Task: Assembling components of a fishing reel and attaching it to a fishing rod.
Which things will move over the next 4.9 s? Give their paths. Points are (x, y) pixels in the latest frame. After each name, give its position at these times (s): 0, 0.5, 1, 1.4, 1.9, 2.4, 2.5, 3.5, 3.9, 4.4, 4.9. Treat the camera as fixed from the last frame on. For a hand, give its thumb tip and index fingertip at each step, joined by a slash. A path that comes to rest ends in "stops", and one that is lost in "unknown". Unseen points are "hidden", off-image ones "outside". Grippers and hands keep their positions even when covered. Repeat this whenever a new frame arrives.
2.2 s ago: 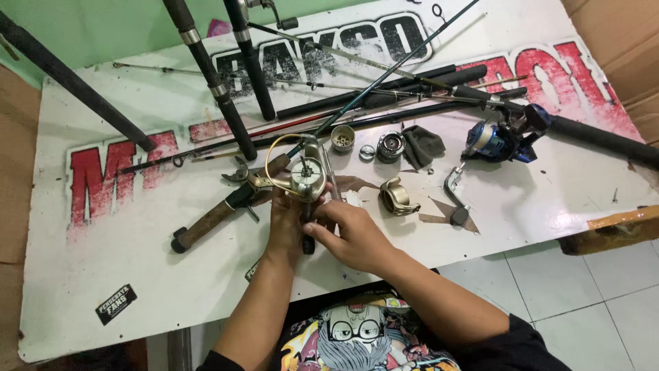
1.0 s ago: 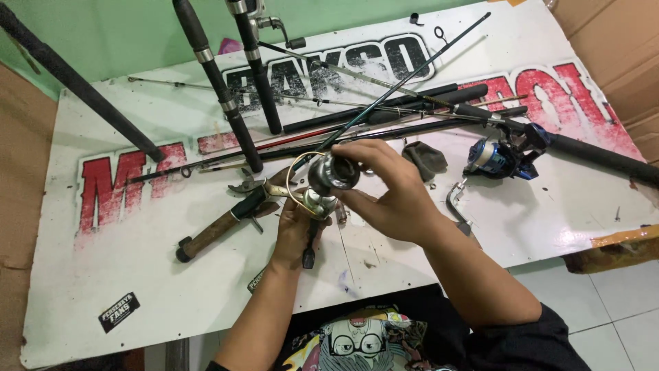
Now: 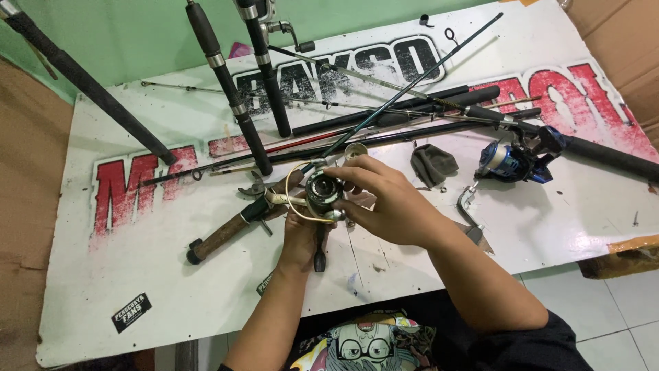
silver spinning reel body with gold bail: (318, 202) (314, 198) (310, 195) (313, 199) (316, 197) (317, 200) (317, 200) (300, 198) (303, 196) (312, 194) (313, 194)
black and silver reel spool: (324, 188) (315, 182) (311, 180) (313, 183) (316, 184) (318, 187) (318, 186) (297, 178) (303, 181) (312, 179) (315, 181)
small round silver drag knob: (378, 171) (378, 171) (378, 171) (378, 171) (378, 171) (378, 171) (378, 171) (378, 171) (357, 168) (328, 164) (314, 174)
left hand: (319, 208)/(311, 193) (304, 203)/(307, 196) (308, 204)/(303, 194) (306, 209)/(304, 196) (306, 211)/(306, 201) (312, 214)/(306, 206) (313, 214)/(306, 206) (290, 205)/(293, 188) (298, 206)/(297, 193) (301, 203)/(297, 187) (302, 202)/(302, 187)
right hand: (334, 204)/(326, 171) (335, 207)/(338, 185) (324, 235)/(322, 227) (347, 214)/(348, 198) (343, 212)/(347, 188) (339, 213)/(347, 188) (337, 211)/(346, 182) (380, 186)/(381, 168) (381, 173)/(378, 164) (336, 170)/(321, 156) (322, 171)/(309, 167)

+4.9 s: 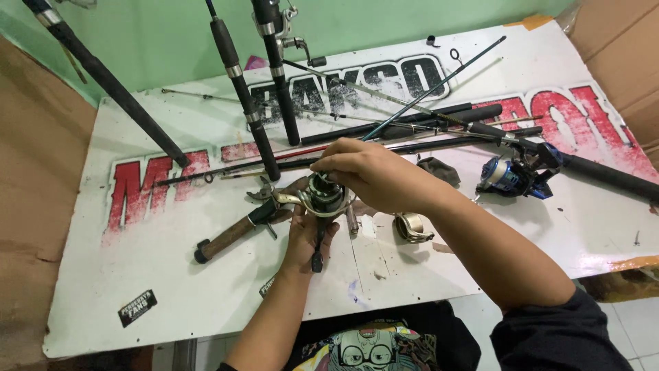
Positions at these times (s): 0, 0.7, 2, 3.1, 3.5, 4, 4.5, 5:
black and silver reel spool: (324, 189) (327, 187) (323, 203) (327, 180) (329, 184) (325, 185) stops
left hand: (311, 209)/(312, 195) (309, 200)/(321, 184) (295, 206)/(315, 195) (303, 173)/(319, 165) (304, 176)/(321, 170) (299, 177)/(318, 168) (298, 179)/(314, 170) (296, 180)/(314, 173)
right hand: (332, 176)/(320, 172) (330, 181)/(315, 174) (323, 207)/(317, 188) (339, 183)/(335, 178) (341, 187)/(337, 187) (326, 190)/(344, 179) (330, 188)/(329, 176) (338, 186)/(337, 183)

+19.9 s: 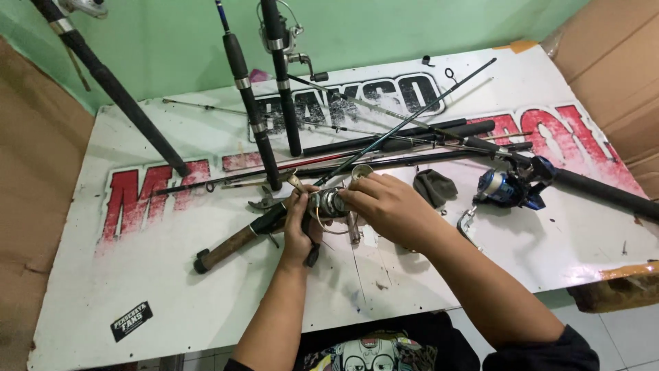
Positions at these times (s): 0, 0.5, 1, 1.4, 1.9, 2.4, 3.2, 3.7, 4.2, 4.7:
silver spinning reel body with gold bail: (318, 207) (323, 205) (323, 204) (322, 205) (325, 214) (325, 204) (343, 191) (335, 188) (322, 186) (319, 189)
black and silver reel spool: (331, 203) (334, 200) (341, 195) (330, 197) (332, 208) (332, 195) (342, 173) (336, 173) (317, 172) (316, 170)
small round silver drag knob: (344, 197) (343, 197) (349, 190) (340, 191) hidden hidden (342, 165) (335, 166) (316, 165) (315, 163)
left hand: (306, 195)/(316, 189) (301, 196)/(307, 193) (310, 209)/(308, 197) (299, 194)/(309, 188) (307, 195)/(323, 193) (300, 193)/(309, 188) (342, 202)/(333, 193) (335, 203)/(325, 197) (324, 202)/(314, 196) (317, 203)/(309, 199)
right hand: (346, 201)/(344, 195) (347, 201)/(358, 198) (351, 194)/(356, 204) (347, 201)/(345, 185) (346, 206)/(351, 200) (339, 189)/(348, 181) (327, 210)/(370, 148) (355, 189)/(361, 164) (350, 232)/(342, 238) (350, 219)/(360, 238)

